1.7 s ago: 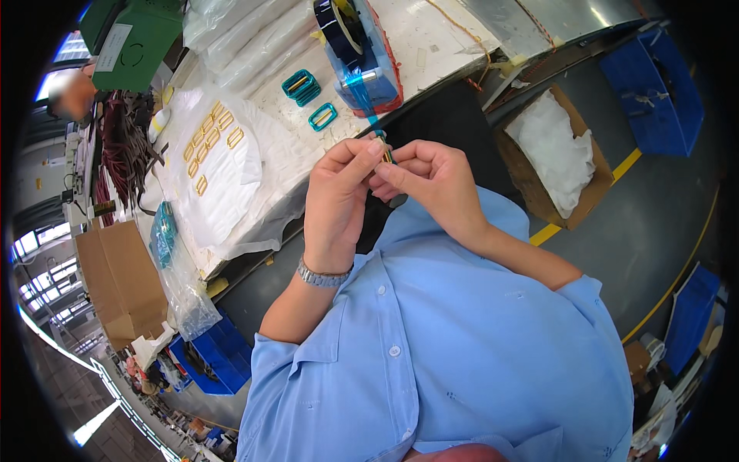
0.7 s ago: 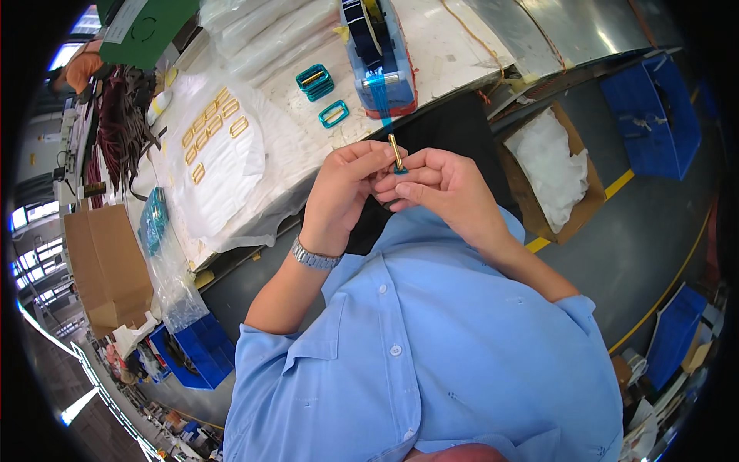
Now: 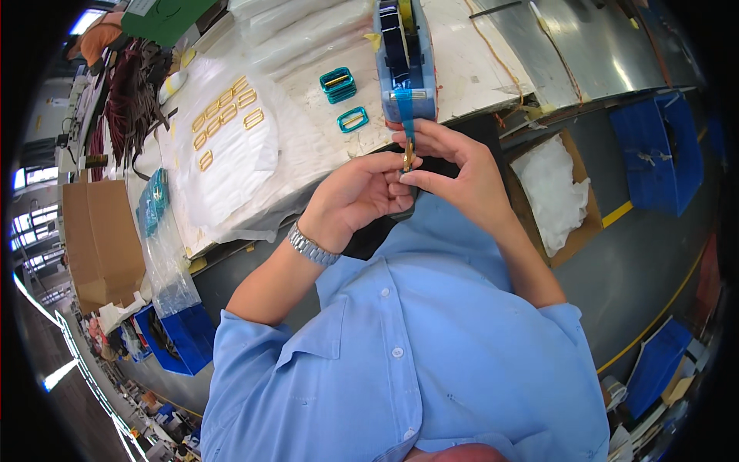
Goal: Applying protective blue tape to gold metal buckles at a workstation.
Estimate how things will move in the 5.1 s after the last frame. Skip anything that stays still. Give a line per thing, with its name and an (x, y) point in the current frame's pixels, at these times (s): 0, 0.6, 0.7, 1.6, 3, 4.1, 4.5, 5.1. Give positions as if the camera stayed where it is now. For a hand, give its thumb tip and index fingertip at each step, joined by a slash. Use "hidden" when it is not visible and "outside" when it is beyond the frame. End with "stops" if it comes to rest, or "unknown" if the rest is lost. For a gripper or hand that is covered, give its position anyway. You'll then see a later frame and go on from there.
gold metal buckle: (409, 157) (404, 146) (404, 143) (403, 143) (401, 122) (381, 189) (388, 183) (347, 115)
strip of blue protective tape: (406, 118) (406, 116) (406, 113) (399, 109) (399, 99) (405, 93) stops
left hand: (399, 154)/(413, 158) (397, 168)/(395, 153) (398, 164)/(398, 151) (391, 131)/(394, 145) (392, 150)/(394, 118) (372, 205)/(374, 179) (382, 199)/(379, 168) (348, 130)/(342, 109)
right hand: (410, 176)/(408, 123) (403, 160)/(400, 132) (403, 156)/(400, 133) (408, 163)/(402, 148) (397, 138)/(390, 124) (395, 174)/(387, 185) (397, 167)/(390, 181) (423, 158)/(412, 165)

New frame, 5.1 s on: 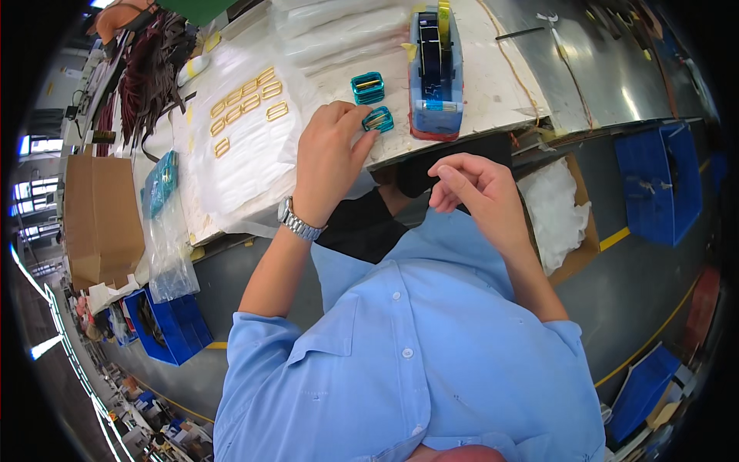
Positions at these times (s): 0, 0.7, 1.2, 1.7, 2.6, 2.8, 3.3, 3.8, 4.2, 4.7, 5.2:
gold metal buckle: (277, 111) (277, 111) (277, 111) (277, 111) (257, 101) (368, 168) (427, 196) (433, 196) (435, 193) stops
strip of blue protective tape: (434, 104) (437, 96) (437, 158) (444, 162) (432, 162) (433, 160) (427, 161) (429, 155) (429, 151) stops
left hand: (373, 133)/(369, 112) (373, 146)/(368, 127) (383, 175)/(384, 162) (348, 158)/(354, 152) (252, 99)/(254, 100) (346, 156)/(352, 158) (418, 187)/(417, 191) (428, 188)/(423, 194) (431, 187)/(427, 191) (417, 177)/(420, 179) (423, 181)/(426, 189)
right hand: (445, 168)/(432, 174) (441, 85)/(432, 89) (436, 196)/(431, 203) (441, 204)/(435, 207) (432, 207)/(427, 211) (434, 207)/(428, 208) (434, 211)/(423, 196) (433, 215)/(420, 201) (426, 213)/(418, 197) (430, 212)/(421, 194) (435, 209)/(420, 199)

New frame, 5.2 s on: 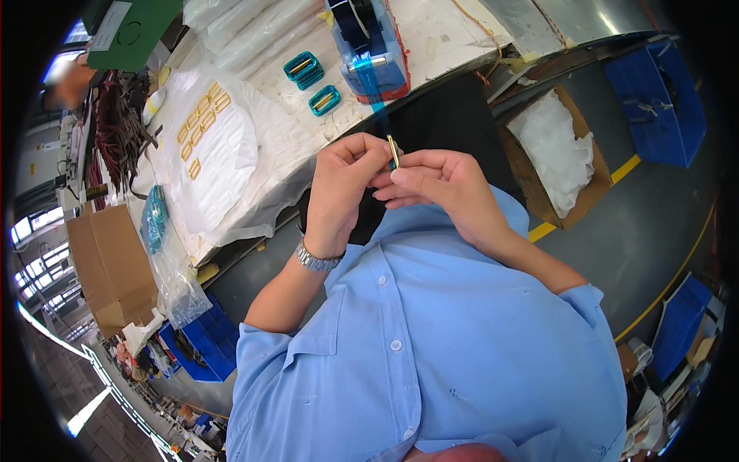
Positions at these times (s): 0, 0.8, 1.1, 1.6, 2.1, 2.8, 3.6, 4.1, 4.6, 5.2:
gold metal buckle: (394, 152) (383, 137) (384, 129) (378, 121) (372, 107) (365, 91) (383, 163) (367, 163) (316, 107) (321, 99)
strip of blue protective tape: (379, 110) (377, 98) (377, 92) (372, 87) (365, 76) (362, 72) (366, 62) stops
left hand: (385, 147)/(391, 154) (380, 129)/(388, 135) (383, 149)/(388, 157) (380, 141)/(379, 138) (361, 97)/(363, 119) (348, 111)/(341, 85) (379, 181)/(375, 150) (369, 178)/(363, 149) (328, 122)/(313, 100) (320, 117)/(302, 94)
right hand: (399, 174)/(384, 167) (385, 156)/(380, 111) (386, 149)/(380, 119) (389, 132)/(377, 126) (380, 124)/(378, 89) (364, 111)/(361, 91) (392, 141)/(381, 151) (381, 141)/(376, 156) (391, 120)/(378, 134) (373, 50)/(381, 62)

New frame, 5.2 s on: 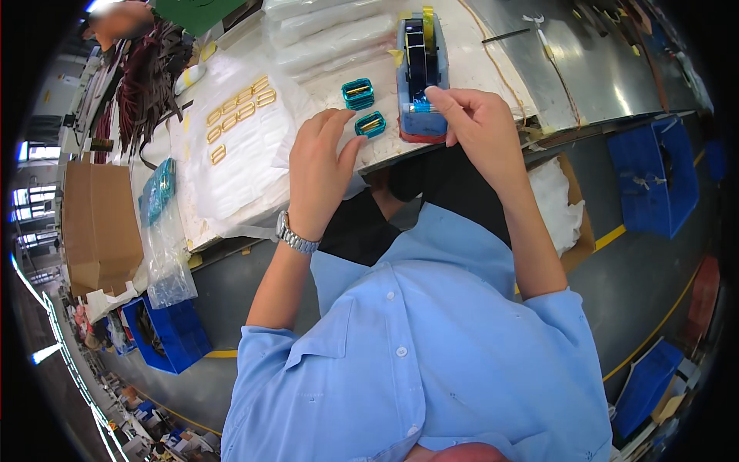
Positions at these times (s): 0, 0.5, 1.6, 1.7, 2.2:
strip of blue protective tape: (423, 102) (433, 145) (430, 160) (428, 160) (423, 161)
left hand: (361, 140)/(352, 114) (357, 162)/(355, 147) (219, 151)/(217, 151) (218, 152)/(216, 152) (210, 150)/(209, 150)
right hand: (430, 96)/(429, 107) (435, 170)/(429, 178) (427, 197)/(424, 202) (427, 199)/(424, 203) (425, 204)/(420, 204)

